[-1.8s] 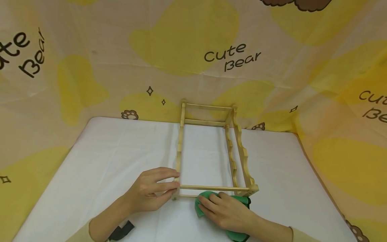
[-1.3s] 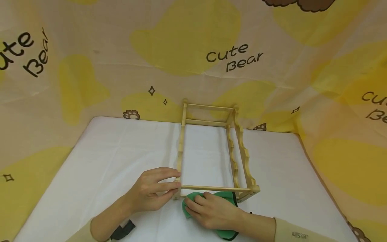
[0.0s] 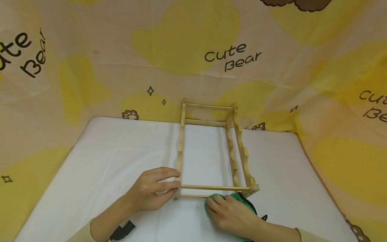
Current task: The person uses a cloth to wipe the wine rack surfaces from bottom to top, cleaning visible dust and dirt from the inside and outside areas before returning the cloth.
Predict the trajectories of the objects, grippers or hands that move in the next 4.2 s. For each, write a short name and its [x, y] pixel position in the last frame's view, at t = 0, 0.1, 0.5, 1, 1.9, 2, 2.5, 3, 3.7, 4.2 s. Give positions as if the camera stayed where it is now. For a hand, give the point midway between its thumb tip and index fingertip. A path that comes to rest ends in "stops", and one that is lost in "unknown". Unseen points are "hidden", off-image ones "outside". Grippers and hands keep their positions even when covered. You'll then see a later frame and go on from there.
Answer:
green cleaning cloth: [233, 212] [237, 213] [250, 212] [256, 210] [264, 203] [265, 202] [262, 201] [248, 199] [227, 201] [215, 200]
right hand: [210, 208] [215, 208] [228, 209] [238, 211] [247, 207] [248, 206] [245, 202] [229, 200] [201, 199] [188, 198]

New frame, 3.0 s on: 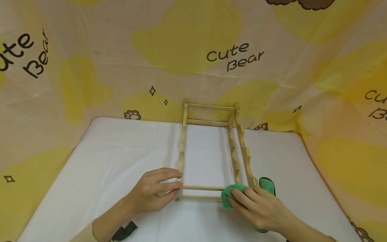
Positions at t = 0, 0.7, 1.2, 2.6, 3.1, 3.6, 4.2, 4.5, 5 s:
green cleaning cloth: [251, 200] [229, 202] [217, 201] [255, 204] [269, 205] [279, 205] [287, 195] [289, 189] [290, 183]
right hand: [231, 202] [202, 200] [190, 199] [236, 200] [248, 202] [259, 202] [278, 185] [281, 178] [282, 170]

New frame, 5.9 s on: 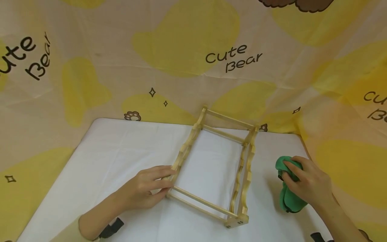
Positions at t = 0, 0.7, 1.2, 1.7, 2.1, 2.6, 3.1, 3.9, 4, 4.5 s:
wooden wine rack: [214, 164] [222, 167] [225, 166] [222, 164] [221, 160] [221, 158] [220, 158] [220, 158] [220, 159] [218, 157]
left hand: [168, 189] [173, 176] [173, 170] [169, 160] [168, 150] [168, 146] [190, 179] [209, 203] [208, 202] [196, 196]

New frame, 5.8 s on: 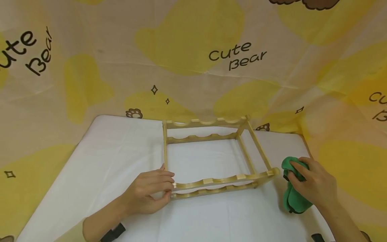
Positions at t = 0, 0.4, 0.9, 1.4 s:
green cleaning cloth: [297, 184] [296, 182] [294, 177] [288, 174]
left hand: [169, 191] [164, 183] [162, 175] [163, 175]
right hand: [291, 167] [290, 165] [287, 160] [281, 157]

